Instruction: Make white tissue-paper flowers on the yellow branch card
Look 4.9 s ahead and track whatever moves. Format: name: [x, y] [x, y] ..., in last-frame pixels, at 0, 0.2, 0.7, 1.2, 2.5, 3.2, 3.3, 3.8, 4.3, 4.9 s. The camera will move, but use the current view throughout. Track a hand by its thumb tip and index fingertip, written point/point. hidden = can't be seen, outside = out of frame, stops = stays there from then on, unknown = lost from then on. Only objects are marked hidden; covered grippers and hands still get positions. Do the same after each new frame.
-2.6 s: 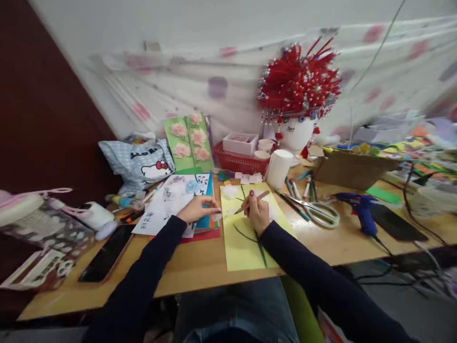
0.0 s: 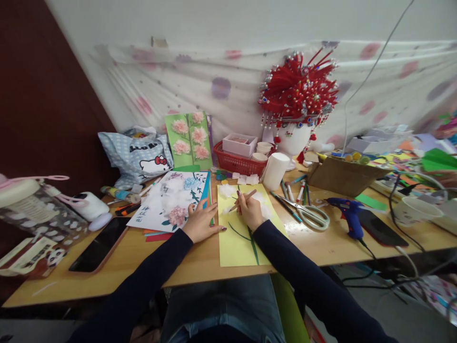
left hand: [226, 228]/[221, 209] [226, 227]/[221, 207] [227, 226]/[221, 210] [227, 226]/[221, 210] [226, 228]/[222, 209] [225, 226]/[222, 209] [218, 217]/[218, 205] [166, 184]/[165, 186] unknown
right hand: [240, 192]/[237, 205] [238, 192]/[237, 205] [241, 190]/[237, 204] [239, 191]/[235, 203] [232, 199]/[232, 210] [245, 191]/[239, 204] [249, 189]/[242, 202] [251, 186]/[243, 199] [251, 185]/[243, 199] [249, 191]/[241, 205]

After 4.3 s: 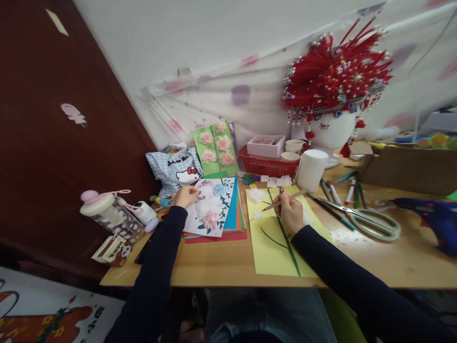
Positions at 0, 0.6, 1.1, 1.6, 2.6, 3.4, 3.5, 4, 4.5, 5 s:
rose-gold tweezers: [282, 201] [282, 205] [274, 211] [267, 214] [276, 205] [282, 201] stops
right hand: [281, 189]/[274, 204] [279, 195]/[272, 210] [266, 203]/[266, 217] [259, 209]/[260, 219] [272, 195]/[268, 210] [282, 188]/[276, 201] stops

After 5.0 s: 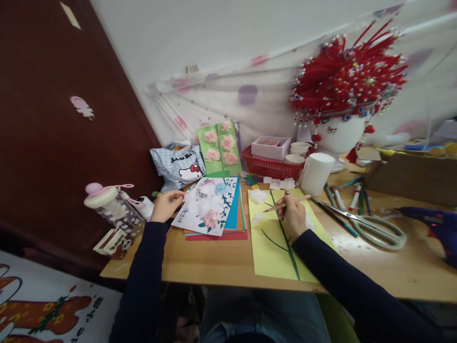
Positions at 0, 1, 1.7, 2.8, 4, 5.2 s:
rose-gold tweezers: [284, 204] [280, 204] [276, 206] [298, 200] [293, 199] [289, 200]
white tissue-paper petal: [185, 197] [267, 214] [260, 216] hidden hidden hidden
left hand: [182, 198]/[184, 194] [264, 213]/[265, 215] [260, 237]/[253, 212] [302, 238]/[299, 241] [166, 226]/[170, 219] [205, 183]/[201, 184]
right hand: [284, 191]/[277, 205] [277, 195]/[273, 208] [269, 198]/[270, 212] [299, 187]/[288, 202] [294, 187]/[282, 198] [288, 190]/[278, 203]

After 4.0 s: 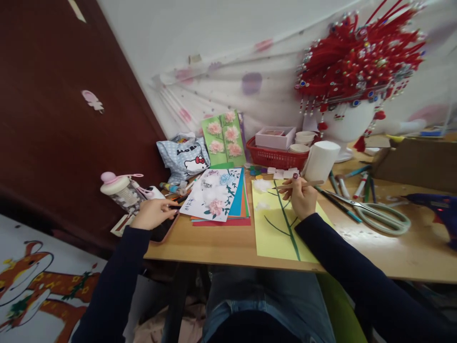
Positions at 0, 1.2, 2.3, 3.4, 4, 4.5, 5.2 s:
rose-gold tweezers: [296, 186] [292, 188] [285, 193] [273, 205] [272, 210] [271, 207] [279, 201]
white tissue-paper petal: hidden [209, 176] [262, 206] [260, 209] [261, 210] hidden hidden
left hand: [175, 211]/[178, 206] [210, 174]/[206, 176] [261, 204]/[260, 204] [256, 211]/[260, 192] [260, 227]/[263, 200] stops
right hand: [297, 174]/[285, 186] [291, 178]/[282, 191] [282, 186]/[278, 199] [261, 201]/[264, 211] [274, 198]/[272, 214] [274, 194]/[272, 212] [296, 179]/[285, 197]

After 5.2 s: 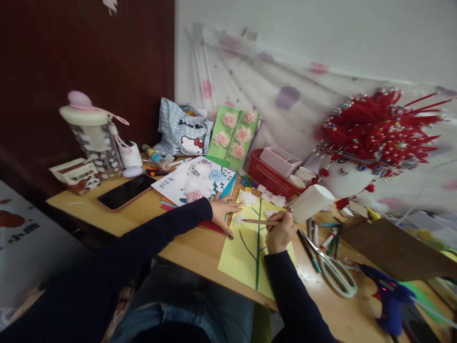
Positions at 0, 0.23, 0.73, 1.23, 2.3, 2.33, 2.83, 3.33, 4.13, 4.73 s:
rose-gold tweezers: [263, 222] [265, 222] [269, 219] [269, 219] [268, 219] [267, 218] [267, 219] [267, 218] [281, 226] [274, 225]
white tissue-paper petal: hidden hidden hidden hidden hidden hidden [198, 166] [199, 162] [258, 221] [254, 223]
left hand: [231, 239]/[243, 212] [233, 201]/[238, 193] [199, 160]/[200, 160] [200, 161]/[201, 163] [200, 168]/[199, 163] [200, 168]/[199, 163] [199, 169]/[196, 166] [197, 162]/[197, 163] [258, 221]/[251, 219] [253, 221]/[250, 221]
right hand: [290, 209]/[271, 221] [291, 210]/[273, 220] [292, 210]/[277, 219] [293, 208]/[276, 218] [290, 208]/[274, 218] [291, 208]/[274, 218] [289, 207]/[274, 217] [289, 208]/[274, 218] [310, 214]/[288, 228] [292, 211]/[273, 225]

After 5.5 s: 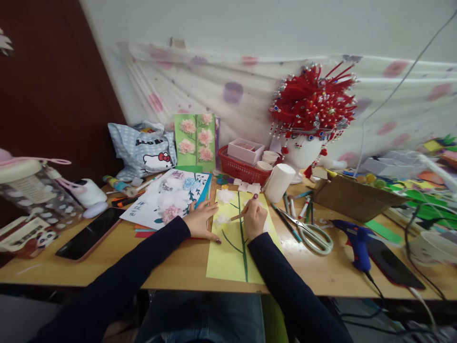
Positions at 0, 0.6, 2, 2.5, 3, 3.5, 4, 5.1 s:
left hand: [220, 242]/[221, 210] [220, 242]/[220, 209] [228, 230]/[229, 210] [229, 226]/[227, 220] [224, 241]/[224, 205] [218, 249]/[222, 206] [215, 217]/[221, 206] [173, 176]/[175, 174]
right hand: [256, 197]/[244, 214] [267, 194]/[252, 210] [250, 201]/[242, 216] [261, 196]/[247, 213] [252, 198]/[242, 215] [255, 197]/[243, 214] [270, 194]/[255, 209] [271, 193]/[256, 207]

